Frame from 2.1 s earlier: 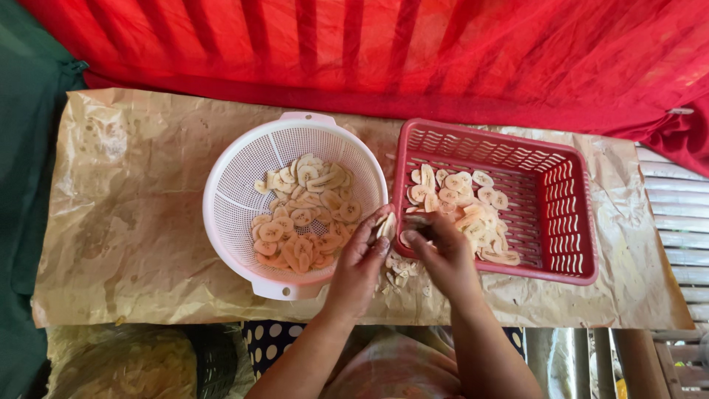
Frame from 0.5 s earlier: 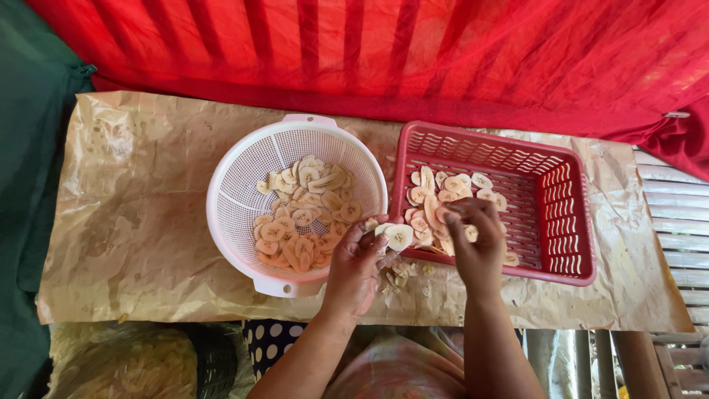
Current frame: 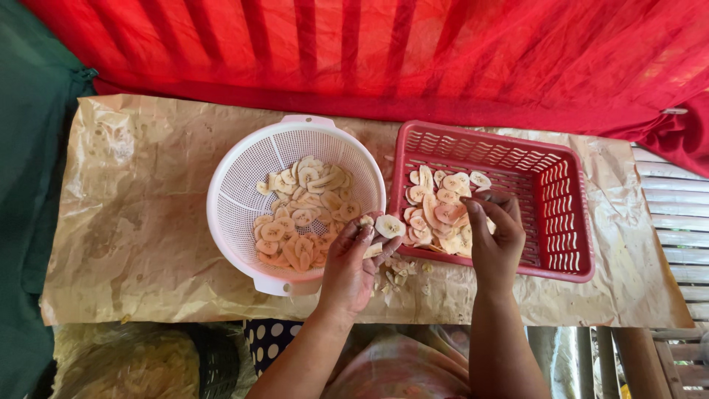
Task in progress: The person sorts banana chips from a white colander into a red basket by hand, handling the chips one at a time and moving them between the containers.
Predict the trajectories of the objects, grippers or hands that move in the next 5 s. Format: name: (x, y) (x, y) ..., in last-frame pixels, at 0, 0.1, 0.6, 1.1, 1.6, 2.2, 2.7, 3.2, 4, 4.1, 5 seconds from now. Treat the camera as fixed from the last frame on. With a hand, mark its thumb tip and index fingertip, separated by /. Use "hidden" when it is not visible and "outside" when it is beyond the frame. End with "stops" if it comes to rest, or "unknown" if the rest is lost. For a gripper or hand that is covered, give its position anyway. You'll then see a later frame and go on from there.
small bunch of banana slices: (387, 228) (395, 231) (378, 247) (387, 232) hidden hidden hidden hidden hidden hidden hidden
small bunch of banana slices: hidden hidden hidden hidden hidden hidden (320, 179) (320, 182) (379, 231) (383, 236) (398, 236)
left hand: (367, 227)/(379, 216) (372, 229)/(383, 218) (365, 229)/(387, 218) (367, 233)/(392, 224) (419, 233)/(427, 192) (296, 202)/(322, 185) (312, 193)/(326, 175) (302, 182)/(310, 180) (374, 237)/(382, 227) (375, 241)/(382, 230) (388, 234)/(386, 230)
right hand: (469, 206)/(469, 200) (450, 215)/(453, 205) (463, 209)/(469, 204) (416, 256)/(407, 243) (454, 219)/(452, 209) (454, 218)/(453, 208) (450, 219)/(445, 209) (448, 222)/(443, 212) (464, 203)/(461, 192) (464, 198)/(463, 186) (476, 198)/(474, 185)

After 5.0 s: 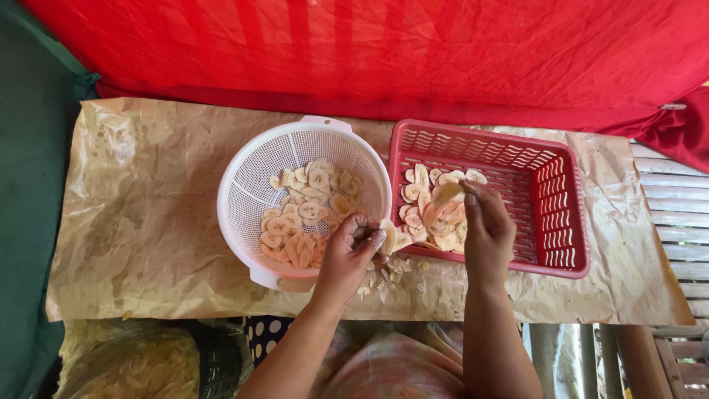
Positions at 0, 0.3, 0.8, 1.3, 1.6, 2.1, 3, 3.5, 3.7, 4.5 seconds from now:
small bunch of banana slices: (391, 236) (410, 238) (416, 235) hidden hidden hidden hidden hidden hidden hidden
oval banana slice: hidden hidden hidden (421, 307) (418, 310) (416, 309) (413, 310) (446, 274) (461, 256) hidden
left hand: (381, 234)/(380, 230) (402, 233)/(399, 232) (409, 227)/(410, 215) (410, 230)/(433, 207) (342, 214)/(342, 190) (335, 227)/(356, 211) (416, 349)/(430, 336) (425, 345)/(446, 323) (375, 210)/(381, 204) (357, 192)/(355, 191)
right hand: (468, 198)/(466, 184) (421, 236)/(418, 220) (480, 205)/(482, 199) (455, 230)/(452, 225) (414, 329)/(411, 297) (415, 307)/(420, 300) (417, 321)/(416, 304) (439, 333)/(430, 325) (476, 261)/(471, 249) (450, 236)/(445, 225)

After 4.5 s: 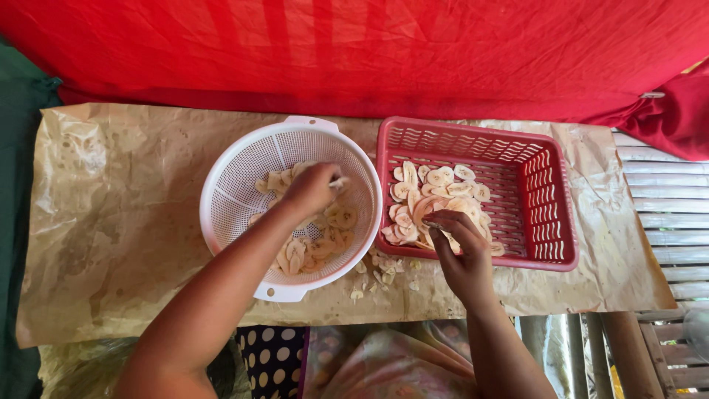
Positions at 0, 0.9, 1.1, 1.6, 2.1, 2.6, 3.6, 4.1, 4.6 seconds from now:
small bunch of banana slices: (338, 183) (408, 194) (414, 199) (440, 198) (434, 199) (461, 209) hidden hidden hidden
left hand: (341, 191)/(339, 190) (401, 175)/(403, 178) (405, 175)/(407, 176) (434, 203)/(433, 188) (426, 197)/(429, 189) (450, 201)/(461, 194) (425, 225)/(437, 206) (295, 185)/(298, 184) (310, 183)/(312, 183)
right hand: (435, 232)/(430, 221) (421, 213)/(426, 194) (433, 209)/(436, 195) (448, 207)/(454, 193) (456, 221)/(465, 202) (479, 213)/(484, 198) (496, 207)/(500, 200) (489, 201)/(491, 194) (481, 201)/(483, 194)

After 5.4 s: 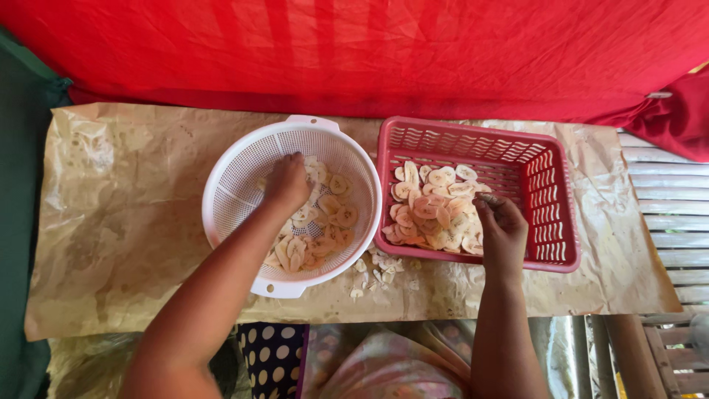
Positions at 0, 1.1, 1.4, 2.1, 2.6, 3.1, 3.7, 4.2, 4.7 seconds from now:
small bunch of banana slices: (305, 168) (397, 201) (399, 206) (395, 214) (398, 213) (407, 223) (407, 223) (412, 221) (434, 219)
left hand: (311, 183)/(303, 167) (393, 214)/(399, 189) (397, 223)/(399, 199) (381, 212)/(390, 203) (384, 217)/(388, 207) (400, 221)/(405, 214) (413, 220)/(414, 219) (413, 218)/(414, 216) (421, 221)/(421, 214)
right hand: (480, 202)/(480, 197) (406, 211)/(411, 185) (419, 222)/(423, 212) (406, 224)/(408, 202) (415, 228)/(406, 218) (451, 206)/(458, 190) (452, 213)/(452, 198) (456, 209)/(450, 207) (460, 222)/(463, 212)

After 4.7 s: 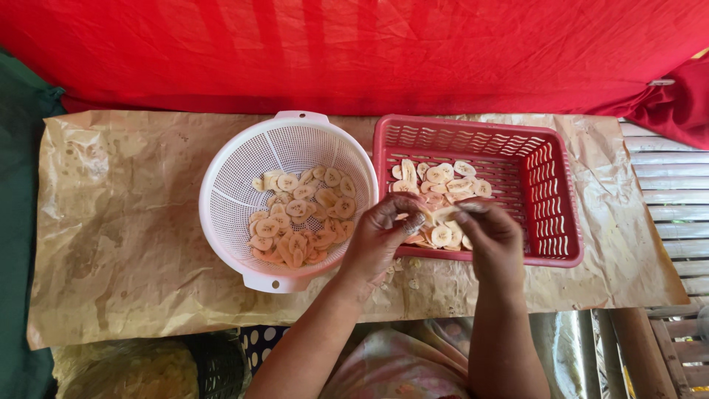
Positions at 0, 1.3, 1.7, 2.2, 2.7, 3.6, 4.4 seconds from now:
handful of banana slices: hidden (291, 233) (297, 203) (367, 193) (397, 196) (409, 209) (409, 226)
left hand: (421, 218)/(421, 210) (291, 257)/(292, 229) (295, 209)/(297, 194) (367, 193)/(368, 182) (398, 197)/(396, 188) (400, 210)/(398, 202) (404, 225)/(404, 213)
right hand: (460, 218)/(463, 207) (423, 211)/(424, 204) (425, 206)/(426, 200) (385, 199)/(386, 183) (440, 190)/(453, 168) (460, 187)/(456, 179) (456, 199)/(453, 193)

